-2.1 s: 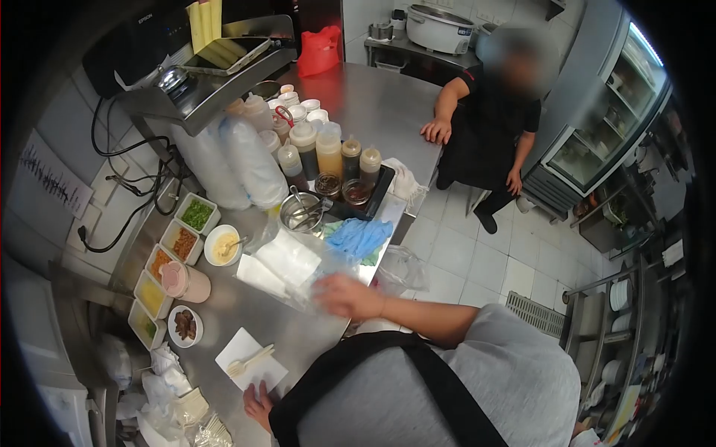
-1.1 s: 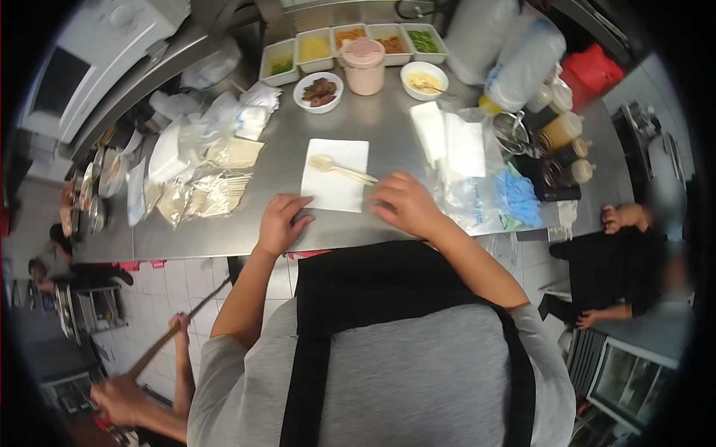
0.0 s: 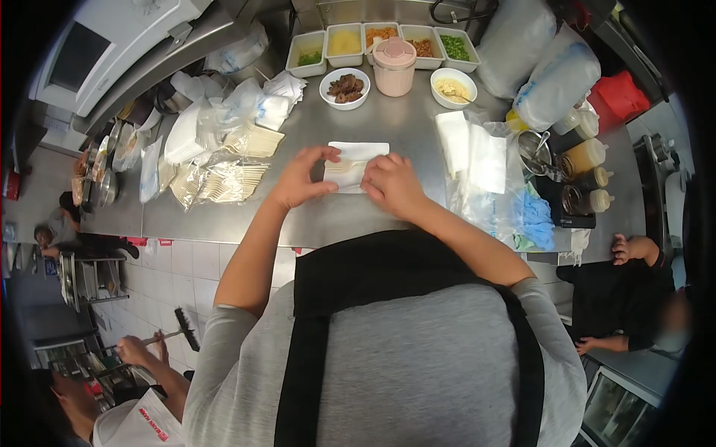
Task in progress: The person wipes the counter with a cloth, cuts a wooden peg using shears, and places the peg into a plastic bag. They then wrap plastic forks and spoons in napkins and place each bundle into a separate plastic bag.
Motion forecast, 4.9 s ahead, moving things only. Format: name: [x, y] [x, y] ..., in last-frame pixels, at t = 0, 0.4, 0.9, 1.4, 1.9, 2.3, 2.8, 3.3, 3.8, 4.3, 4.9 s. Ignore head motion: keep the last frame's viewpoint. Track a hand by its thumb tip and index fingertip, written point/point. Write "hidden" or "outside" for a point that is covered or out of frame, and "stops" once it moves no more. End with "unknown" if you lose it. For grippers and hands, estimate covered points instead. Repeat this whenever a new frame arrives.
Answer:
white paper napkin: [355, 167] [356, 157] [357, 148] [362, 147] [368, 165] [395, 157] [416, 167] [418, 177] [405, 158] [374, 147] [383, 161]
clear plastic bag: hidden hidden hidden [273, 91] [243, 97] [247, 94] [311, 166] [307, 170] [311, 167] [316, 186] [322, 183]
left hand: [338, 187]/[336, 154] [343, 152]/[341, 139] [348, 141]/[348, 127] [356, 137]/[349, 130] [247, 100]/[237, 99] [241, 107]/[236, 85] [271, 157]/[279, 128] [353, 201]/[345, 190] [354, 191]/[351, 185] [349, 188]/[345, 179] [370, 191]/[366, 183]
right hand: [367, 188]/[369, 184] [366, 151]/[370, 147] [371, 139]/[373, 133] [368, 147]/[366, 120] [378, 166]/[369, 162] [394, 164]/[390, 151] [410, 185]/[409, 164] [410, 190]/[411, 174] [395, 172]/[398, 160] [358, 181]/[373, 160] [373, 191]/[382, 171]

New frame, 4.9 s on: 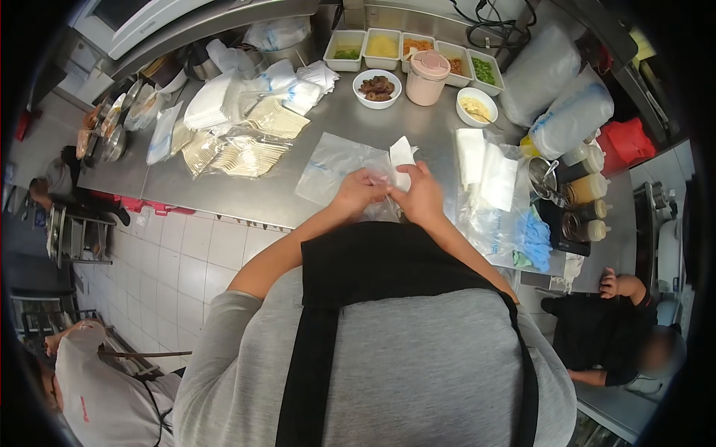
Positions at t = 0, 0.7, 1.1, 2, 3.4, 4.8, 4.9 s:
white paper napkin: [403, 162] [391, 166] [422, 162] [411, 194] [334, 170] [329, 157] [334, 173]
clear plastic bag: [345, 171] [343, 175] [365, 189] [426, 170] [322, 170] [345, 150] [354, 170]
left hand: [389, 186]/[385, 179] [379, 175]/[364, 166] [371, 172]/[383, 172] [385, 223]/[440, 223] [357, 231]/[369, 230] [378, 191]/[388, 162] [346, 132]/[356, 114]
right hand: [392, 187]/[403, 170] [390, 181]/[396, 177] [417, 174]/[424, 171] [399, 229]/[411, 212] [346, 177]/[340, 171] [340, 183]/[332, 164] [343, 187]/[336, 170]

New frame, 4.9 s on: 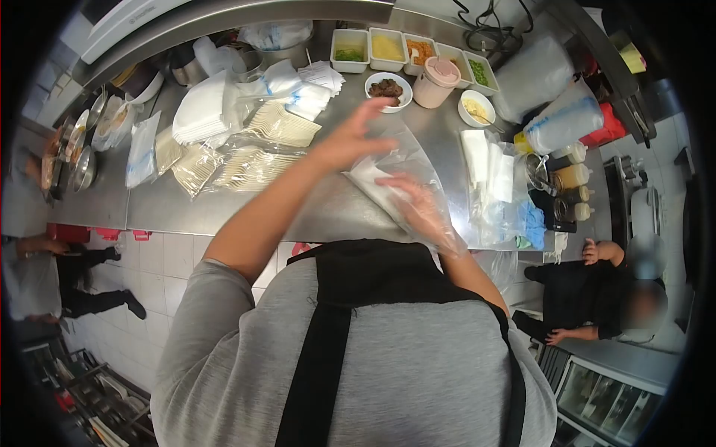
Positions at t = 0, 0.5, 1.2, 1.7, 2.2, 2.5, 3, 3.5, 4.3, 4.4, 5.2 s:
white paper napkin: [378, 187] [389, 193] [395, 176] [500, 166] [499, 166] [503, 175] [499, 172] [500, 168] [492, 164] stops
clear plastic bag: [403, 184] [416, 193] [416, 175] [511, 185] [502, 182] [506, 192] [503, 195] [499, 185] stops
left hand: [397, 148]/[400, 128] [376, 173]/[384, 163] [382, 148]/[386, 139] [494, 138]/[499, 126] [459, 153]/[480, 142] [486, 177]/[508, 167] [485, 168]/[499, 157] [478, 169]/[491, 154] [227, 213]/[224, 209] [218, 202]/[215, 197] [205, 127]/[205, 111]
right hand: [389, 201]/[379, 183] [403, 211]/[396, 200] [434, 221]/[447, 182] [543, 233]/[571, 227] [504, 174]/[508, 159] [532, 233]/[530, 232] [493, 244]/[489, 245] [492, 229]/[498, 215] [298, 112]/[294, 108] [301, 115]/[299, 105] [303, 123]/[304, 117]

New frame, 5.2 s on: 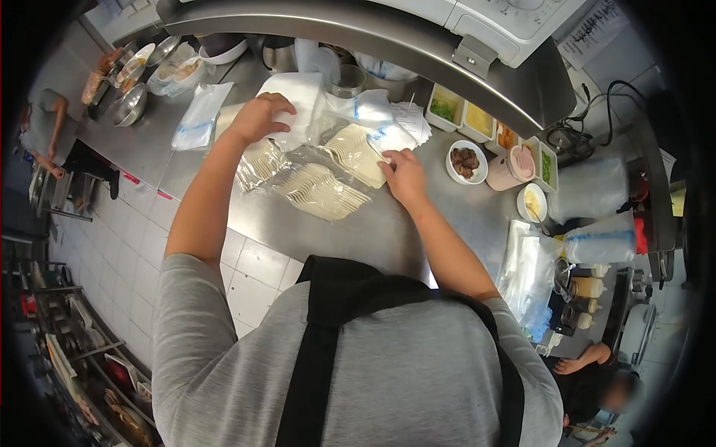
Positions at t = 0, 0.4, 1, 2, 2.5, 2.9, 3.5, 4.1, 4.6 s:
white paper napkin: [289, 105] [288, 103] [286, 103] [432, 239] [432, 240] [429, 245] [439, 231] [437, 223] [456, 234]
cream plastic fork and spoon: hidden hidden [363, 182] [479, 238] [474, 237] [434, 225] hidden hidden hidden
left hand: [284, 129]/[290, 112] [284, 128]/[289, 113] [289, 123]/[295, 113] [410, 265]/[426, 261] [396, 257]/[411, 251] [398, 261]/[410, 258] [427, 230]/[433, 222] [424, 212]/[428, 204] [374, 124]/[378, 117]
right hand: [383, 165]/[386, 159] [393, 168]/[393, 164] [361, 194]/[364, 191] [483, 258]/[486, 248] [477, 250]/[483, 242] [446, 241]/[448, 233] [440, 240]/[446, 234] [440, 218]/[446, 205] [461, 231]/[463, 218]

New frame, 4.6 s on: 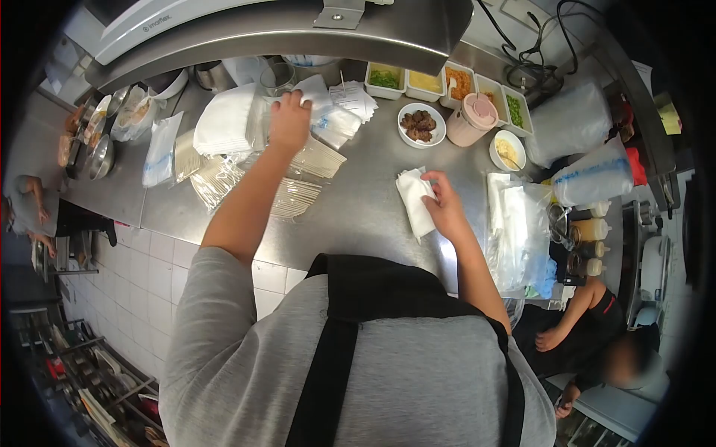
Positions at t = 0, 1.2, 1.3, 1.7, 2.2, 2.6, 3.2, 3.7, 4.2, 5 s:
white paper napkin: [417, 202] [425, 218] [426, 220] [420, 218] [414, 222] [411, 214] [352, 175] [357, 185] [374, 167] [440, 177]
clear plastic bag: [313, 103] [328, 151] [330, 149] [317, 133] [307, 126] [293, 101] [338, 126] [342, 128] [342, 148] [384, 173]
left hand: [310, 113]/[312, 105] [324, 126]/[329, 116] [325, 126]/[329, 117] [308, 106]/[307, 104] [299, 111]/[296, 105] [273, 87]/[275, 78] [349, 147]/[340, 148] [353, 157]/[336, 161] [317, 152]/[317, 146] [382, 157]/[377, 152]
right hand: [425, 198]/[423, 183] [436, 219]/[427, 215] [437, 221]/[429, 217] [430, 220]/[423, 216] [425, 224]/[417, 219] [422, 220]/[411, 217] [342, 162]/[351, 149] [350, 164]/[355, 159] [372, 151]/[375, 151] [437, 178]/[444, 170]

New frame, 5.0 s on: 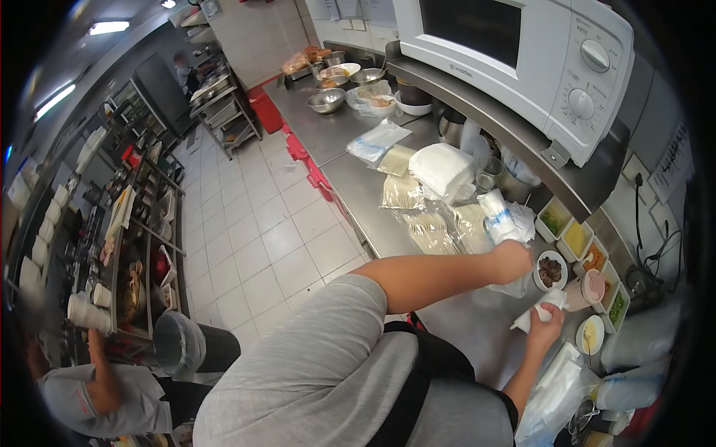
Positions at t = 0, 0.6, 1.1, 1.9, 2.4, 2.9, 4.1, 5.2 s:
white paper napkin: [539, 311] [514, 326] [520, 282] [509, 263] [495, 272] [474, 310] [443, 290] [375, 304]
clear plastic bag: [510, 279] [500, 252] [504, 260] [508, 246] [499, 271] [496, 318] [458, 303] [404, 295]
left hand: [517, 267]/[516, 263] [505, 288]/[519, 272] [510, 311]/[539, 300] [497, 313]/[505, 307] [491, 341]/[501, 338] [473, 306]/[503, 271] [434, 289]/[439, 283] [358, 300]/[361, 284]
right hand: [537, 310]/[545, 307] [509, 338]/[516, 317] [508, 298]/[518, 289] [491, 291]/[501, 277] [486, 282]/[500, 258] [466, 331]/[468, 309] [447, 322]/[439, 302] [474, 340]/[490, 306]

